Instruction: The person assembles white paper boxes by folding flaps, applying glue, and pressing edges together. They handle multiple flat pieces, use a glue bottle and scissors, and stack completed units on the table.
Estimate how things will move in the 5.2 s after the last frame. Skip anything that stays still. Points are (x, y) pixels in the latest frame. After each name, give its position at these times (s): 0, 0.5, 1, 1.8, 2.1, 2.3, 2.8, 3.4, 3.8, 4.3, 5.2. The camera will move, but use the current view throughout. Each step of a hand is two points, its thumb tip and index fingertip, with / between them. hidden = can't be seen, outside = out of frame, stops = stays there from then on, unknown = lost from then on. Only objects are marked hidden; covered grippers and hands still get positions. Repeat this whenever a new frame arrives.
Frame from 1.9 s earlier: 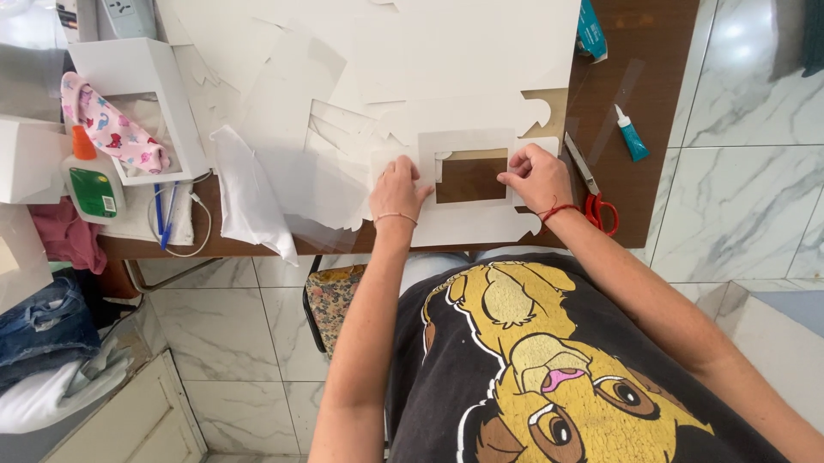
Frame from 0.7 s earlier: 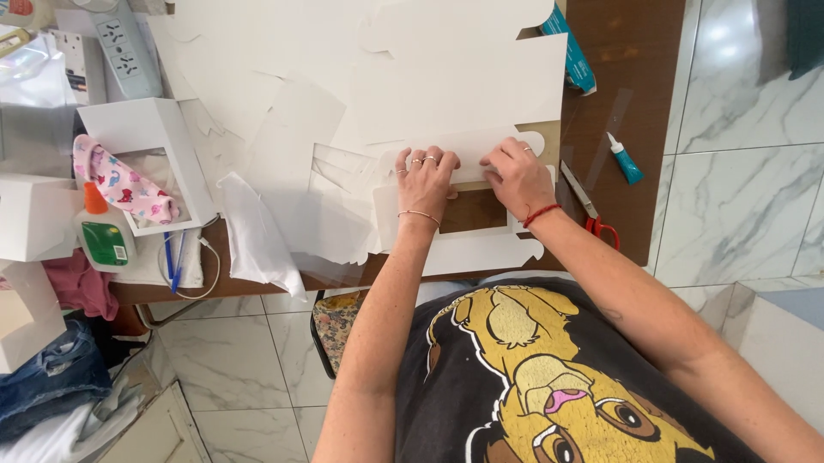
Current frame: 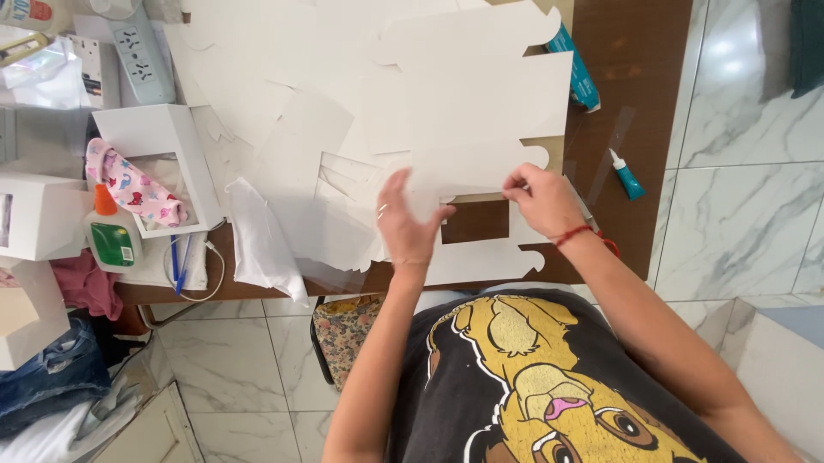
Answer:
clear plastic window sheet: (463, 180) (475, 189) (474, 202) (462, 209) (464, 205) (465, 204) (469, 199) (486, 192) (544, 192) (564, 203) (477, 188)
red-handled scissors: (594, 228) (594, 228) (599, 254) (547, 309) (551, 299) (551, 295) (554, 287) (571, 271) (600, 249) (622, 243) (598, 224)
left hand: (455, 206)/(407, 170) (455, 226)/(445, 220) (447, 258)/(426, 255) (414, 256)/(393, 257) (418, 250)/(397, 251) (421, 250)/(397, 250) (439, 244)/(418, 245) (484, 242)/(464, 240) (520, 246)/(504, 240) (548, 250)/(530, 243) (499, 224)/(481, 222)
right hand: (505, 194)/(508, 190) (572, 240)/(585, 227) (591, 284)/(601, 254) (528, 355)/(523, 298) (530, 349)/(526, 291) (526, 344)/(528, 290) (526, 328)/(534, 292) (533, 301)/(543, 289) (561, 278)/(564, 269) (581, 265)/(584, 259) (593, 258)/(608, 234)

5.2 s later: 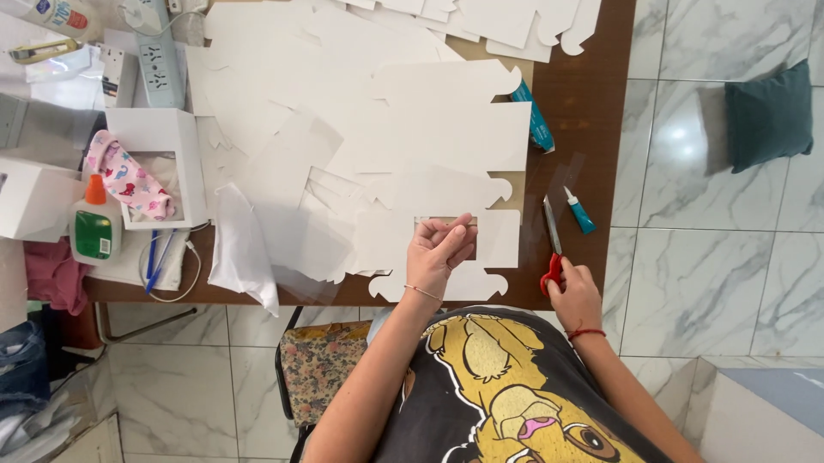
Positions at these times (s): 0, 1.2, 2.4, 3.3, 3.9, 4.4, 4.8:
clear plastic window sheet: (444, 197) (444, 237) (443, 238) (442, 239) (402, 227) (358, 224) (380, 229)
red-handled scissors: (555, 251) (539, 245) stops
small teal glue tube: (579, 213) (579, 213) (579, 213) (579, 213) (578, 208) (586, 205) (512, 238)
left hand: (462, 229)/(446, 228) (410, 257)/(395, 258) (400, 251)/(389, 259) (404, 262)/(399, 255) (375, 251)/(375, 249) (360, 256)/(360, 258) (367, 257)/(369, 258)
right hand: (551, 282)/(563, 260) (471, 241)/(483, 236) (474, 233)/(484, 234) (474, 232)/(483, 233) (570, 214)/(590, 201) (580, 212)/(589, 205) (504, 237)/(508, 232)

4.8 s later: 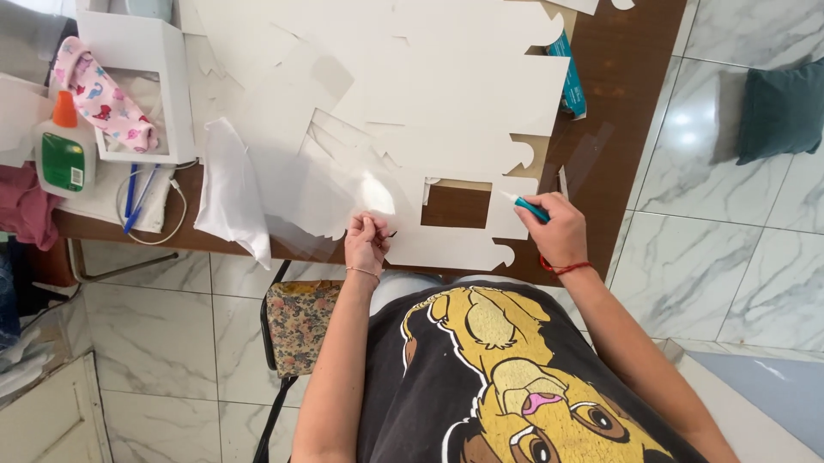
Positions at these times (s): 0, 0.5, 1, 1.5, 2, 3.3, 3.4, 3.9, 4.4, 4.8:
clear plastic window sheet: (384, 186) (386, 189) (386, 189) (386, 189) (386, 188) (386, 190) (387, 191) (386, 190) (367, 188) (376, 190)
small teal glue tube: (529, 208) (518, 207) (515, 202) (512, 216) (508, 238) (448, 236) (457, 237) (495, 240) (459, 228) (424, 215)
right hand: (518, 208)/(523, 202) (512, 206)/(517, 203) (504, 201)/(511, 200) (500, 216)/(506, 217) (495, 237)/(499, 239) (441, 236)/(449, 237) (449, 237)/(457, 236) (486, 239)/(493, 241) (451, 225)/(456, 224) (423, 216)/(431, 215)

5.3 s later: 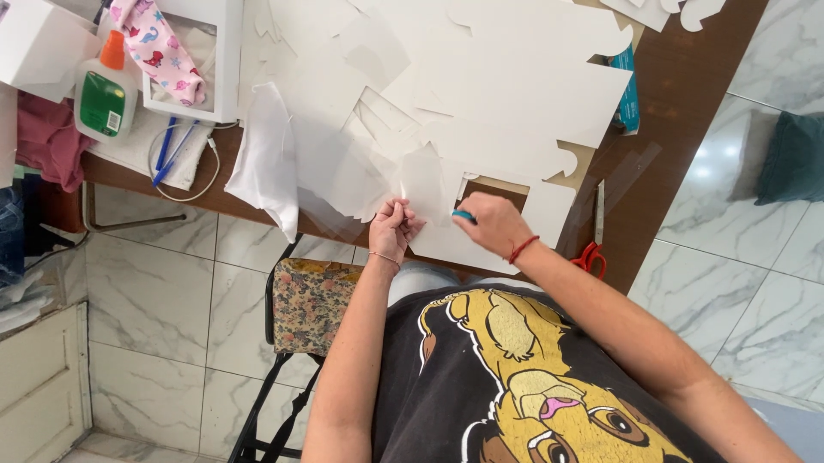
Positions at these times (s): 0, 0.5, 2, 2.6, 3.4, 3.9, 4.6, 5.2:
clear plastic window sheet: (415, 177) (428, 179) (424, 185) (444, 190) (494, 204) stops
small teal glue tube: (463, 216) (485, 174) (645, 195) (636, 200) stops
left hand: (398, 203)/(404, 202) (398, 202)/(404, 201) (407, 206)/(412, 206) (429, 205)/(433, 206) (459, 211)/(448, 197) (457, 208)/(442, 204) (453, 209)/(436, 210) (450, 210)/(432, 208)
right hand: (455, 220)/(460, 217) (475, 175)/(483, 177) (636, 196)/(650, 196) (621, 199)/(622, 201) (540, 203)/(544, 201) (532, 201)/(537, 200) stops

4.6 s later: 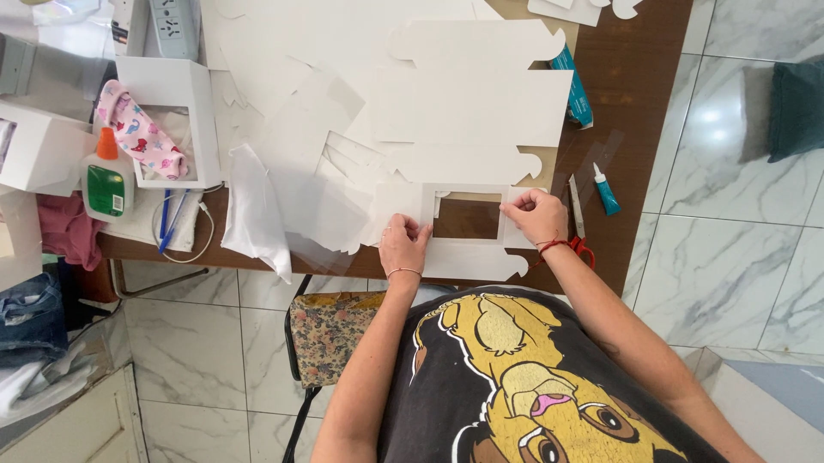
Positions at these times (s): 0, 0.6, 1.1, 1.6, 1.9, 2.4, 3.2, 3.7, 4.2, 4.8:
left hand: (430, 227)/(414, 231) (427, 228)/(410, 230) (426, 229)/(411, 229) (450, 215)/(458, 195) (448, 211)/(456, 192) (451, 212)/(466, 187) (453, 232)/(461, 190) (453, 231)/(461, 191) (449, 270)/(437, 236) (443, 272)/(425, 236)
right hand: (503, 207)/(514, 207) (501, 208)/(513, 208) (502, 209)/(513, 208) (498, 209)/(495, 204) (476, 205)/(458, 184) (516, 208)/(501, 193) (489, 250)/(472, 241) (495, 248)/(473, 238) (460, 214)/(449, 204) (431, 190)/(430, 186)

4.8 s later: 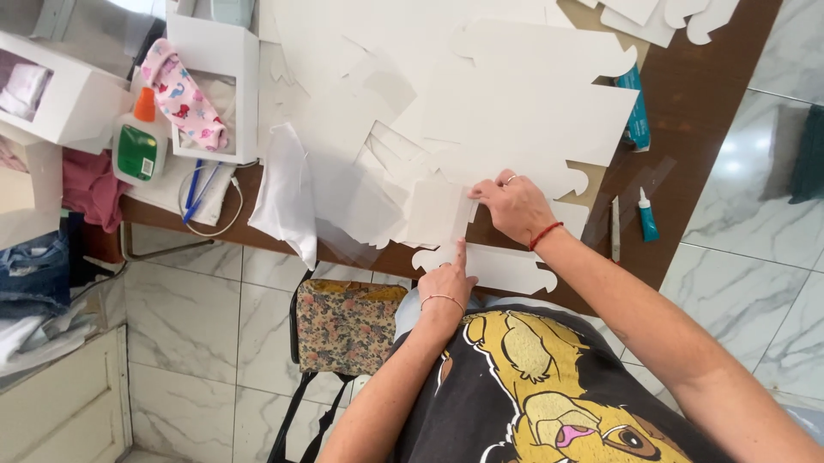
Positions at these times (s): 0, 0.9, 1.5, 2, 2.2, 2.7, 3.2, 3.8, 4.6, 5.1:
white die-cut box blank with window: (519, 156) (517, 172) outside outside outside outside outside hidden hidden hidden
clear plastic window sheet: (489, 223) (495, 230) outside outside outside hidden hidden hidden hidden hidden
white die-cut box blank with window: (431, 77) (431, 77) (431, 77) (431, 77) (431, 77) (431, 77) (439, 64) (457, 71) (524, 159) (532, 156)
left hand: (476, 280)/(461, 242) (436, 219)/(415, 207) outside/(401, 11) (476, 58)/(466, 39) (376, 119)/(374, 101) (420, 180)/(393, 129) (441, 228)/(406, 166) (414, 251)/(351, 191) (411, 268)/(374, 226) (396, 248)/(404, 235)
right hand: (477, 197)/(476, 192) (581, 227)/(582, 220) (597, 201)/(590, 196) (559, 205)/(552, 199) (508, 174)/(506, 164) (472, 161)/(480, 152) (461, 176)/(472, 166) (465, 205)/(464, 192) (612, 211)/(610, 201) (583, 212)/(589, 197)

